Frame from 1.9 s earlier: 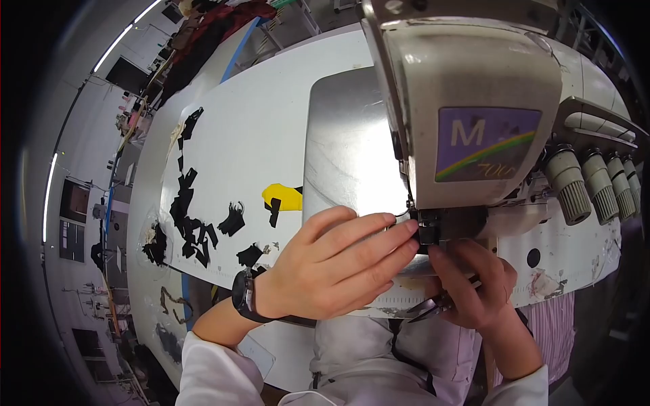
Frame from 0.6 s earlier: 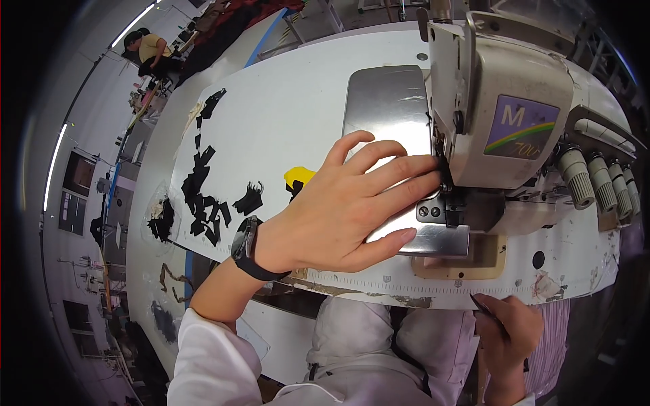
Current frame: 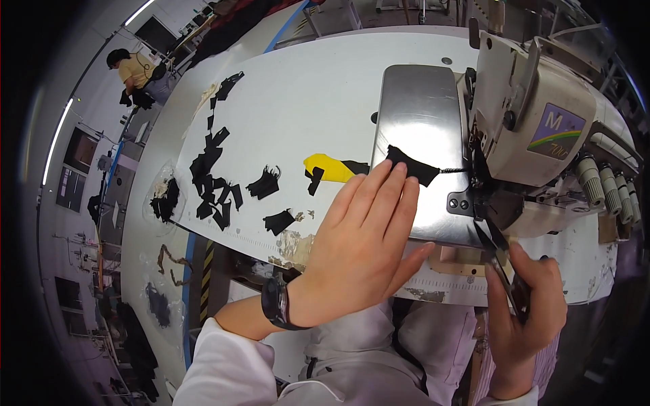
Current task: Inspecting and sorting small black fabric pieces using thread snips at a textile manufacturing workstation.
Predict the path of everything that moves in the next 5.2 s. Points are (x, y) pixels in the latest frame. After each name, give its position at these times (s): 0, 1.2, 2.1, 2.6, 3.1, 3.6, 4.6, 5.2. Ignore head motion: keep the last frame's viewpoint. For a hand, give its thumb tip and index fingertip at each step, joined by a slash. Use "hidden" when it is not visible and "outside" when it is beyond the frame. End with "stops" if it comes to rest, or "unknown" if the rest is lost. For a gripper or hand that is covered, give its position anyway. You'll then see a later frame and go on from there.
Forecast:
metal thread snips: (505, 268) hidden (395, 347) (351, 357) (322, 230) (274, 260) (310, 245) (297, 235)
chain of linked black fabric pieces: (210, 175) (210, 175) (210, 175) (210, 175) (214, 179) (197, 180) (209, 186) (207, 187)
left hand: (414, 248)/(416, 181) (321, 323)/(319, 321) (239, 203)/(245, 192) (229, 263)/(244, 271) (230, 217)/(222, 217) (240, 267)/(245, 265) (262, 259)/(262, 257) (264, 274)/(261, 267)
right hand: (498, 273)/(514, 253) (370, 306)/(377, 306) (376, 343)/(378, 328) (316, 350)/(367, 313) (307, 220)/(316, 225) (261, 258)/(260, 249) (307, 233)/(302, 221) (297, 239)/(291, 211)

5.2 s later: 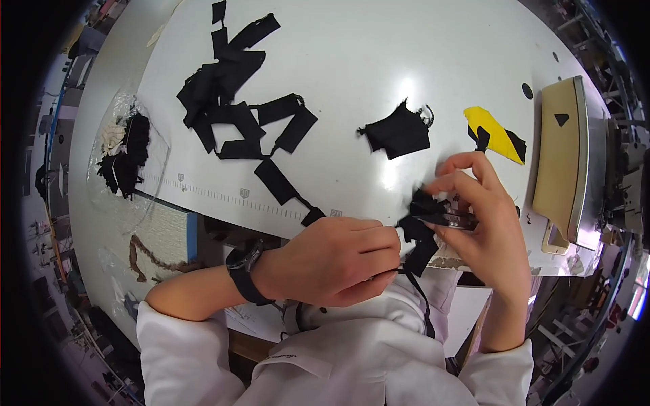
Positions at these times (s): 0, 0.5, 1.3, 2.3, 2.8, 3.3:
metal thread snips: (452, 219) (461, 168) (446, 236) (396, 215) (444, 197) (406, 225)
small stack of black fabric pieces: (425, 208) (421, 163) (423, 146) stops
left hand: (387, 276)/(386, 269) (388, 250)/(387, 245) (369, 231)/(362, 241) (346, 229)/(345, 239) (358, 232)/(354, 236) (356, 236)/(354, 245)
right hand: (439, 220)/(444, 183) (432, 162)/(449, 155) (428, 242)/(447, 217) (403, 230)/(405, 218) (430, 203)/(442, 188) (398, 239)/(412, 224)

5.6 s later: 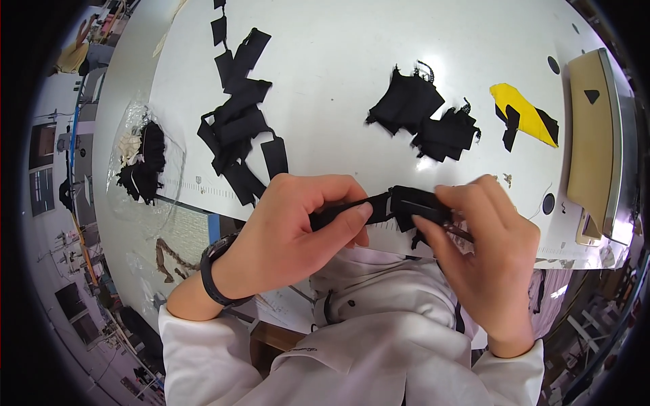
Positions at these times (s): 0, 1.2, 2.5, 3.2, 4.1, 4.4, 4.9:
metal thread snips: (449, 223) (515, 180) (466, 200) (519, 210) (532, 198) (530, 221) (486, 216)
chain of linked black fabric pieces: (239, 132) (243, 139) (259, 139) (260, 146) stops
bunch of snipped black fabric pieces: (414, 208) (466, 183) (473, 182) stops
left hand: (356, 210)/(355, 225) (407, 209)/(401, 218) (411, 223)/(412, 225) (414, 208)/(412, 223) (421, 223)/(416, 226) (417, 214)/(410, 222) (414, 218)/(411, 227)
right hand: (433, 219)/(449, 201) (497, 185)/(516, 181) (463, 224)/(481, 206) (501, 210)/(525, 193) (506, 203)/(522, 207) (504, 220)/(531, 208) (477, 229)/(496, 210)

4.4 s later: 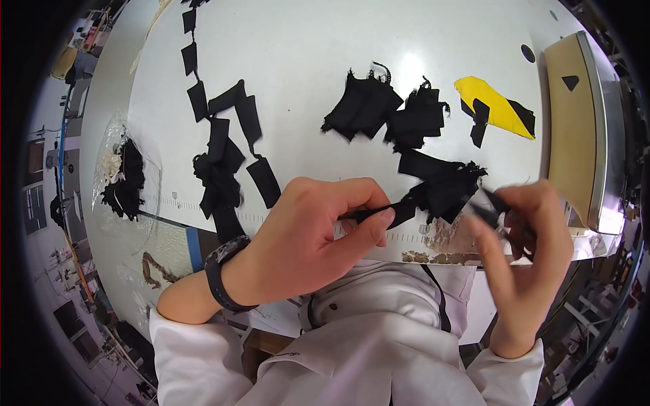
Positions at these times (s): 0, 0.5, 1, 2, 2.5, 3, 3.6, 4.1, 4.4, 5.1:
metal thread snips: (500, 218) (452, 215) (493, 179) (512, 217) (435, 224) (535, 212) (521, 294) (493, 237) (491, 245) (402, 263)
chain of linked black fabric pieces: (221, 167) (221, 168) (222, 164) (225, 165) (225, 191) (197, 218) (398, 316) (393, 266) (388, 260) (381, 265)
left hand: (378, 218)/(374, 226) (375, 223)/(374, 231) (373, 214)/(374, 212) (380, 232)/(387, 224) (372, 220)/(376, 219) (356, 208)/(374, 205) (400, 311)/(397, 315) (396, 271)/(392, 272) (381, 264)/(379, 271) (372, 267)/(366, 277)
right hand: (472, 218)/(500, 204) (445, 229)/(461, 209) (472, 180)/(488, 184) (471, 217)/(486, 213) (442, 237)/(454, 213) (512, 209)/(533, 203) (467, 290)/(481, 281) (467, 233)/(484, 237) (472, 248)/(491, 227) (411, 270)/(421, 250)

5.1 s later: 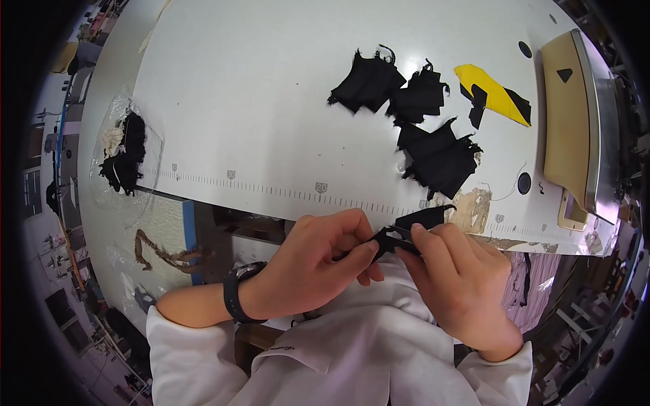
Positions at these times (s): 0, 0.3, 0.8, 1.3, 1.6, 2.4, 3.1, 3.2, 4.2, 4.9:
metal thread snips: (404, 240) (461, 230) (514, 206) stops
chain of linked black fabric pieces: (382, 244) (382, 251) (380, 295) hidden hidden hidden hidden hidden hidden hidden
bunch of snipped black fabric pieces: (439, 157) (439, 157) (439, 157) (436, 156) (439, 157) (435, 165) (430, 164) (424, 171) (422, 193) (412, 181)
left hand: (373, 245)/(365, 257) (380, 257)/(371, 264) (395, 287)/(373, 292) (389, 234)/(446, 203) (386, 213)/(432, 187) (392, 210)/(416, 192) (406, 209)/(390, 195) (405, 215)/(388, 160) (398, 201)/(396, 181) (391, 196)/(393, 134)
right hand: (412, 250)/(423, 229) (446, 229)/(466, 214) (432, 226)/(453, 218) (455, 166)/(474, 147) (460, 161)/(472, 147) (465, 185)/(478, 172) (445, 190)/(451, 150) (445, 197)/(450, 157) (453, 162)/(458, 151) (421, 196)/(419, 155)

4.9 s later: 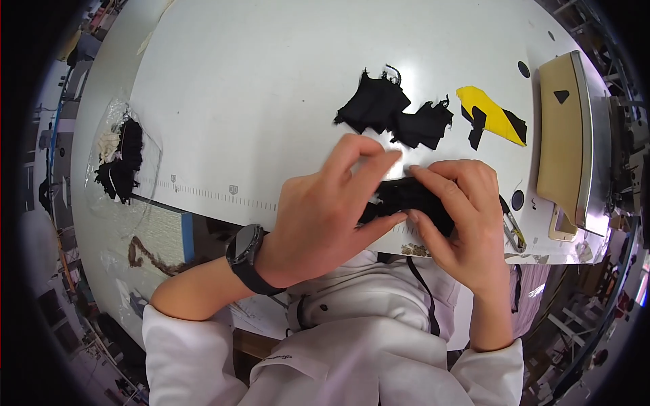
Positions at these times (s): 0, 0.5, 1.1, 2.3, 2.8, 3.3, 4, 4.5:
wide stack of black fabric pieces: (373, 104) (373, 104) (373, 104) (373, 104) (373, 104) (373, 104) (373, 104) (379, 122)
small stack of black fabric pieces: (421, 124) (421, 124) (421, 124) (421, 124) (418, 166) (393, 182) (407, 193) (405, 186)
bunch of snipped black fabric pieces: (411, 200) (413, 198) (401, 200) (408, 207) (412, 200) (397, 201) (404, 204) (409, 198)
left hand: (390, 214)/(395, 154) (385, 213)/(394, 178) (385, 213)/(396, 175) (383, 216)/(400, 192) (380, 218)/(406, 197) (386, 215)/(396, 151) (384, 216)/(399, 171) (384, 214)/(399, 169)
right hand: (420, 213)/(419, 175) (429, 237)/(461, 174) (466, 195)/(464, 176) (453, 129)/(460, 96) (436, 174)/(441, 158) (424, 203)/(416, 171) (442, 188)/(445, 141) (389, 109)/(394, 92)

